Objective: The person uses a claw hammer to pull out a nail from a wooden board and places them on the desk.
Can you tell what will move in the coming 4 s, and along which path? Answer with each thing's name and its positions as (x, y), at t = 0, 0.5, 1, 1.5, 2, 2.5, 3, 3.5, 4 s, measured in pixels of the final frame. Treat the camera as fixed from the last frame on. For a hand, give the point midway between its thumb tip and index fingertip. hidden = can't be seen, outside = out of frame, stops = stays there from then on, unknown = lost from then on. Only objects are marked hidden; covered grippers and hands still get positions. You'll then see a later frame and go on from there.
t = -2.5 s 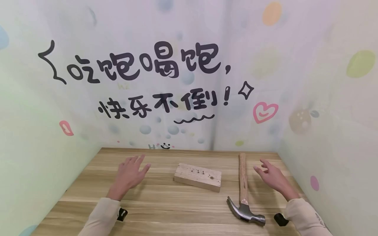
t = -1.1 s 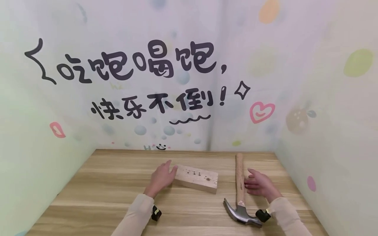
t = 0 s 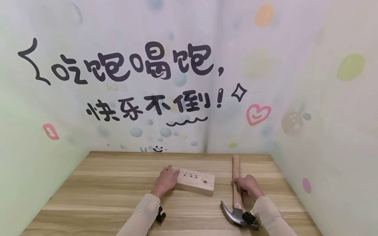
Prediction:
claw hammer with wooden handle: (237, 193) (237, 191) (241, 189) (240, 187) (242, 186) (240, 187) (236, 183) (215, 182) (204, 180)
wooden board: (194, 181) (194, 181) (194, 189) (193, 196) (194, 203) stops
small metal nail: (196, 176) (196, 178) (196, 186) (195, 193) (195, 200) (194, 200) (195, 200) stops
small metal nail: (191, 176) (191, 176) (191, 183) (190, 189) (191, 196) stops
left hand: (174, 168) (174, 169) (177, 170) (179, 173) (183, 176) stops
right hand: (237, 182) (234, 179) (239, 169) (238, 165) (239, 165) (235, 176) (229, 179) (205, 177) (193, 174)

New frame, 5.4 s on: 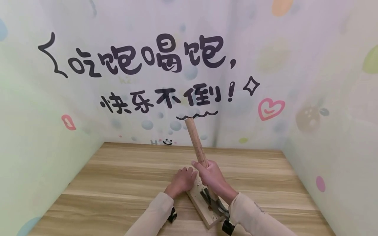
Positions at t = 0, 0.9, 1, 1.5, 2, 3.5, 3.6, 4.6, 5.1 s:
claw hammer with wooden handle: (207, 172) (207, 172) (208, 172) (209, 173) (225, 180) (230, 170) (230, 168) (230, 158) (229, 160)
small metal nail: hidden hidden hidden hidden (208, 192) (208, 186) (208, 184) (206, 178) (204, 179)
left hand: (194, 171) (194, 171) (194, 171) (194, 172) (194, 171) (192, 169) (189, 166) (201, 178) (204, 186)
right hand: (194, 166) (196, 168) (197, 167) (200, 169) (212, 179) (220, 169) (220, 166) (218, 157) (217, 158)

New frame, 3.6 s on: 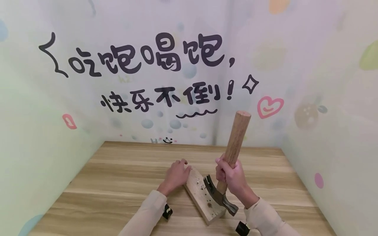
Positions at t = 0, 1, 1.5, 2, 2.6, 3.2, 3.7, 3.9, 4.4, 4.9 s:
claw hammer with wooden handle: (229, 166) (229, 156) (228, 158) (226, 161) (224, 163) (225, 165) (223, 167) (223, 168) stops
small metal nail: (207, 182) (204, 175) (204, 177) (203, 178) (198, 177) (178, 176) (168, 181) (166, 183) (163, 186) (162, 186)
left hand: (189, 164) (201, 175) (204, 183) (203, 182) (198, 178) (178, 177) (167, 184) (164, 186) (161, 189) (161, 189)
right hand: (218, 164) (217, 155) (216, 156) (215, 159) (213, 160) (213, 163) (213, 165) (212, 166) (212, 168) (211, 169)

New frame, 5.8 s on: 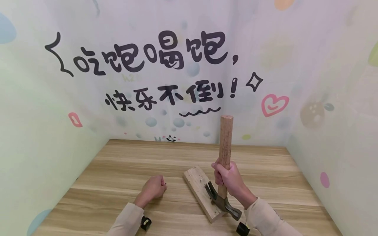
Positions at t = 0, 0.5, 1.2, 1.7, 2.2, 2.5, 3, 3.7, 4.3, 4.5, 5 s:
claw hammer with wooden handle: (224, 168) (224, 168) (222, 168) (219, 166) (211, 166) (204, 166) (204, 163) (205, 164) (206, 164) (207, 164) (217, 171)
left hand: (164, 187) (171, 179) (190, 164) (194, 166) stops
right hand: (214, 168) (213, 168) (212, 168) (210, 167) (203, 164) (196, 163) (195, 160) (194, 159) (194, 159) (197, 160) (206, 167)

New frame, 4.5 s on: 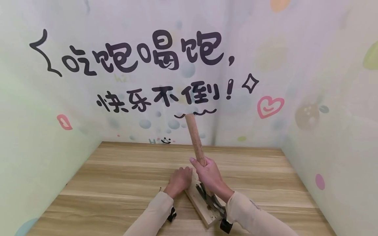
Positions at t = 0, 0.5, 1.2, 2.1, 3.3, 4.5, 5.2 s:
claw hammer with wooden handle: (203, 168) (213, 175) (225, 178) (229, 176) (231, 168) (229, 169) (226, 171)
small metal nail: hidden hidden (205, 190) (205, 189) (203, 185) (201, 185) (199, 184)
left hand: (189, 172) (189, 170) (190, 170) (189, 171) (193, 172) (201, 189) (199, 186)
right hand: (193, 164) (202, 171) (214, 176) (219, 175) (221, 166) (218, 165) (215, 169)

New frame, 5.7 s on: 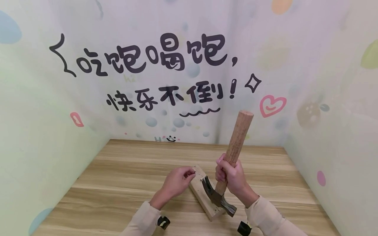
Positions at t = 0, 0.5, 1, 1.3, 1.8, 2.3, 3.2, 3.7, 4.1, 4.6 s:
claw hammer with wooden handle: (229, 166) (227, 168) (227, 170) (227, 170) (228, 169) (228, 169) (229, 168) (227, 168) (223, 166) (213, 163)
small metal nail: (195, 174) (179, 174) (169, 176) (164, 180) (162, 183) stops
left hand: (195, 175) (180, 175) (169, 177) (163, 180) (161, 183) (161, 183) (163, 180) (185, 168) (194, 167) (194, 168)
right hand: (218, 164) (218, 166) (218, 168) (217, 168) (217, 168) (218, 167) (219, 167) (216, 166) (213, 163) (205, 159)

